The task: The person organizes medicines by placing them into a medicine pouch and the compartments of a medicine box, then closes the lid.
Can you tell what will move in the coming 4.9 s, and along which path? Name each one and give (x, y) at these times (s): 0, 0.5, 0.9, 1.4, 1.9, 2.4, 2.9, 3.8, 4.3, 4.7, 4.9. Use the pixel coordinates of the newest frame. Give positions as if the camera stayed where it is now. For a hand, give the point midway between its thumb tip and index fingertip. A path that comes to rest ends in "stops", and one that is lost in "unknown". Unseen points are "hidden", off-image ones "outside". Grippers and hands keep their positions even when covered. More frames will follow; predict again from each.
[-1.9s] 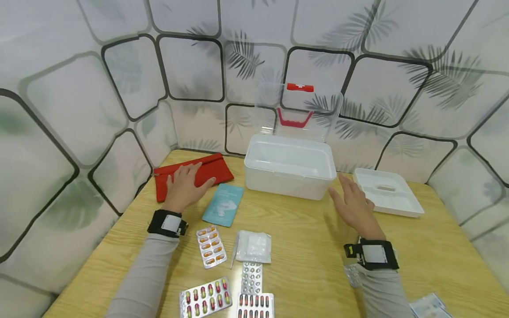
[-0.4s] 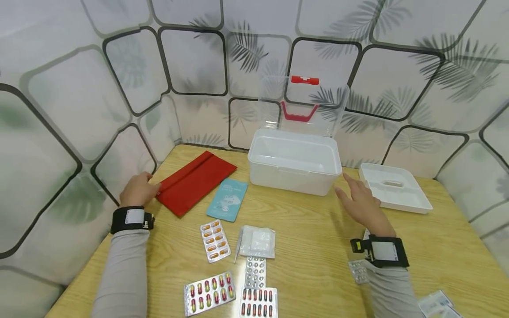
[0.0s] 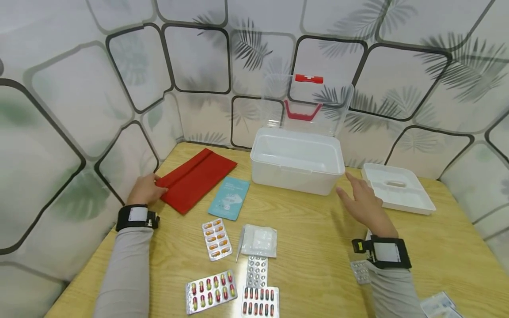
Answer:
red zip pouch: (195, 180) (192, 180) (189, 168) (182, 162) (185, 173) (189, 167) (190, 168) (191, 179) (197, 173) (216, 182) (223, 184)
blister pack of red-and-black capsules: (261, 302) (261, 302) (261, 302) (261, 302) (261, 302) (261, 302) (256, 300) (257, 279) (245, 208) (234, 186) (235, 193)
left hand: (163, 184) (162, 173) (162, 154) (151, 148) (164, 161) (170, 162) (173, 159) (182, 167) (186, 159) (198, 166) (204, 169)
right hand: (341, 180) (343, 177) (343, 167) (289, 198) (264, 226) (267, 293) (268, 294) (267, 285) (252, 217) (245, 186) (242, 188)

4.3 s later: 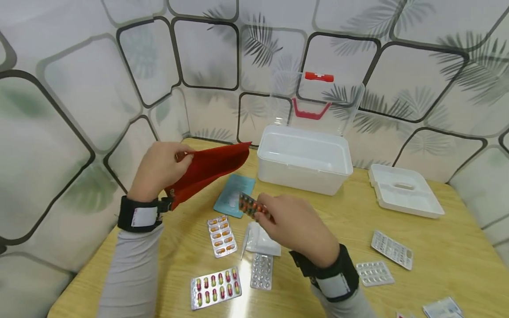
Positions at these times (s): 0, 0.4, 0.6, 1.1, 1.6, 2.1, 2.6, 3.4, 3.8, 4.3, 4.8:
red zip pouch: (205, 170) (224, 180) (232, 182) (244, 190) (241, 189) (235, 184) (220, 173) (220, 173) (223, 175) stops
blister pack of red-and-black capsules: (252, 207) (242, 183) (242, 190) (237, 198) hidden hidden hidden hidden hidden hidden hidden
blister pack of red-and-yellow capsules: (216, 288) (216, 288) (216, 288) (216, 288) (216, 288) (216, 288) (216, 288) (214, 289) (212, 287) (229, 216) (231, 209)
left hand: (194, 156) (207, 163) (213, 167) (225, 172) (222, 172) (217, 165) (200, 156) (200, 155) (201, 154) (204, 158) (207, 161)
right hand: (260, 216) (253, 185) (251, 187) (245, 193) (246, 196) (254, 211) (238, 247) (227, 288) (224, 275) (238, 218) unknown

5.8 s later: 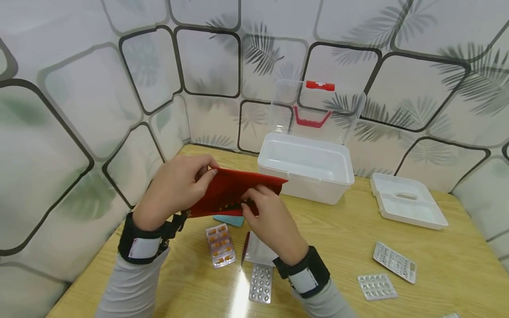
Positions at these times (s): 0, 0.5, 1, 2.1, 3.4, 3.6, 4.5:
red zip pouch: (232, 191) (229, 192) (223, 190) (226, 194) (226, 197) (225, 196) (235, 203)
silver blister pack of small round tablets: (261, 284) (261, 284) (261, 284) (259, 288) (239, 201) (236, 193) (227, 214)
left hand: (217, 171) (214, 170) (206, 167) (211, 172) (217, 172) (217, 174) (221, 178)
right hand: (242, 203) (243, 208) (262, 247) (262, 285) (244, 205) (245, 199) (236, 214)

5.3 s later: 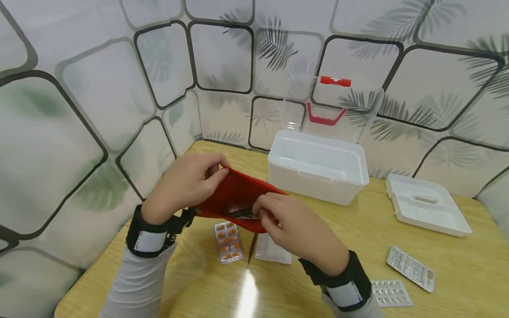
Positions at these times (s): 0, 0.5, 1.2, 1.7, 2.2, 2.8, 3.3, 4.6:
red zip pouch: (239, 199) (230, 187) (220, 173) (219, 175) (227, 184) (236, 191) (237, 195) (233, 192)
blister pack of red-and-yellow capsules: (243, 215) (240, 202) (233, 185) (232, 188) (234, 197) (243, 206) hidden hidden
silver blister pack of small round tablets: (240, 209) (232, 195) (225, 180) (220, 181) (227, 191) hidden hidden hidden
white gauze packet: (272, 250) (272, 250) (272, 247) (276, 236) (257, 202) (245, 190) (243, 201) (242, 201)
left hand: (228, 171) (211, 161) (195, 148) (197, 150) (211, 158) (225, 167) (226, 167) (214, 160)
right hand: (257, 214) (277, 214) (275, 242) (279, 227) (270, 199) (256, 198) (250, 208) (255, 245)

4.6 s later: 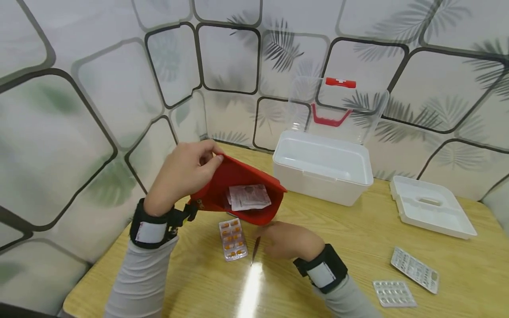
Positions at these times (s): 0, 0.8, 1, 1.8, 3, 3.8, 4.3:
red zip pouch: (239, 189) (227, 174) (229, 176) (240, 185) stops
white gauze packet: (249, 197) (238, 181) (240, 183) (249, 193) (252, 196) stops
metal tweezers: (255, 248) (256, 254) (255, 248) (249, 210) hidden hidden hidden
left hand: (221, 157) (205, 147) (207, 148) (225, 158) stops
right hand: (260, 243) (269, 252) (266, 249) (249, 216) (250, 211) (232, 251) (246, 251)

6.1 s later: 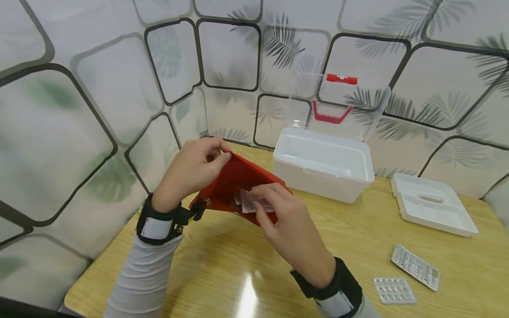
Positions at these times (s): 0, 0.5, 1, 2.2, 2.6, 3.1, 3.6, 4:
red zip pouch: (240, 186) (242, 187) (240, 187) (235, 176) (234, 171) (237, 174) (242, 175) (243, 177)
white gauze packet: (254, 203) (255, 191) (249, 211) (260, 185) (258, 178) (262, 181) (265, 181) (267, 184)
blister pack of orange capsules: (248, 197) (243, 199) (240, 200) (237, 184) (235, 179) (239, 181) (243, 182) (243, 184)
teal sachet: (238, 212) (238, 212) (238, 212) (238, 212) (240, 206) (242, 207) (239, 214) (233, 222)
left hand: (231, 155) (233, 159) (232, 158) (214, 144) (212, 144) (215, 145) stops
right hand: (251, 202) (241, 212) (248, 206) (247, 226) (249, 225) (252, 225) (250, 223) (238, 224)

